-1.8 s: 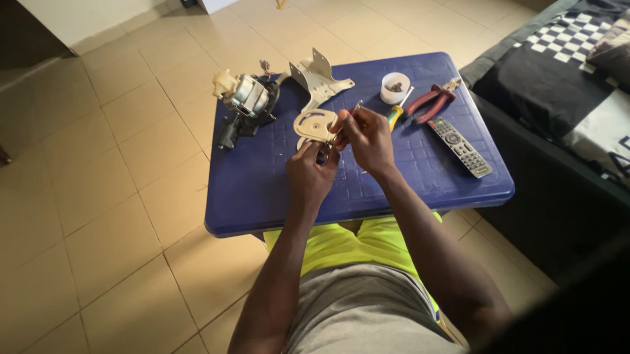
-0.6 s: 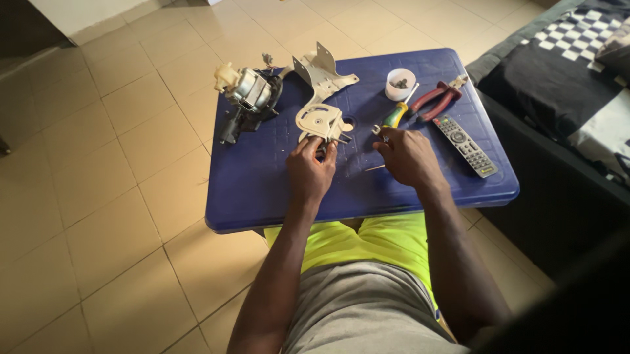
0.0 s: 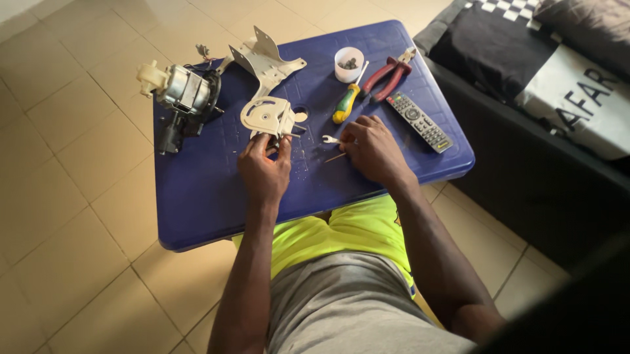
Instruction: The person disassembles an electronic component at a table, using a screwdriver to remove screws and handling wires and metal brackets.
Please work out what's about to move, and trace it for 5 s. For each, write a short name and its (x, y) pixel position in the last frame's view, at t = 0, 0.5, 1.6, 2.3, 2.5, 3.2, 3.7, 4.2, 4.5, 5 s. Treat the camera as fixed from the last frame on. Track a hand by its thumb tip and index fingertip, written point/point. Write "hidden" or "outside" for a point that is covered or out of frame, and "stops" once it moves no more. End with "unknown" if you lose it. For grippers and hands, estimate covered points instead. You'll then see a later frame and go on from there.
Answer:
small silver wrench: (335, 141) (362, 147) stops
rounded cream bracket with curved slot: (269, 117) (295, 147) (285, 132) stops
small white plastic cup of screws: (348, 64) (348, 64) (339, 102) (340, 107) (339, 108) (345, 106) (345, 106) (345, 106) (345, 106) hidden
small metal bolt: hidden hidden hidden hidden hidden hidden hidden (357, 83) (315, 48) (285, 21)
left hand: (286, 137)/(280, 127) (309, 165)/(303, 162) (298, 152)/(294, 147) (298, 152)/(295, 148) (298, 152)/(295, 147) (299, 152)/(297, 147) (298, 152)/(295, 147) (275, 144)/(270, 144) (288, 67)/(282, 64) (289, 32)/(278, 15)
right hand: (342, 146)/(344, 140) (361, 113)/(382, 77) (334, 114)/(339, 104) (344, 107)/(342, 103) (346, 107)/(339, 101) (347, 107)/(342, 104) (346, 107)/(355, 110) (354, 90)/(351, 88) (324, 60)/(317, 56) (294, 18)/(287, 12)

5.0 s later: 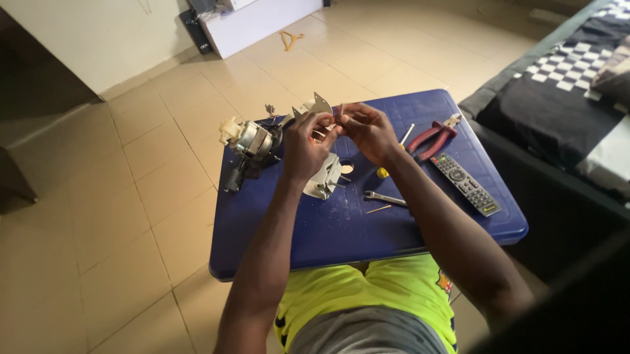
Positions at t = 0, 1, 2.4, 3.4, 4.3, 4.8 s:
small metal bolt: (338, 119) (335, 160) (351, 162) (350, 162) (351, 165) (352, 167)
left hand: (341, 130)/(332, 117) (334, 167)/(333, 157) (349, 166)/(347, 163) (347, 165)/(350, 158) (349, 169)/(350, 163) (349, 170)/(350, 165)
right hand: (346, 117)/(340, 112) (342, 162)/(343, 159) (356, 163)/(354, 160) (354, 164)/(353, 162) (354, 168)/(352, 166) (353, 169)/(352, 165)

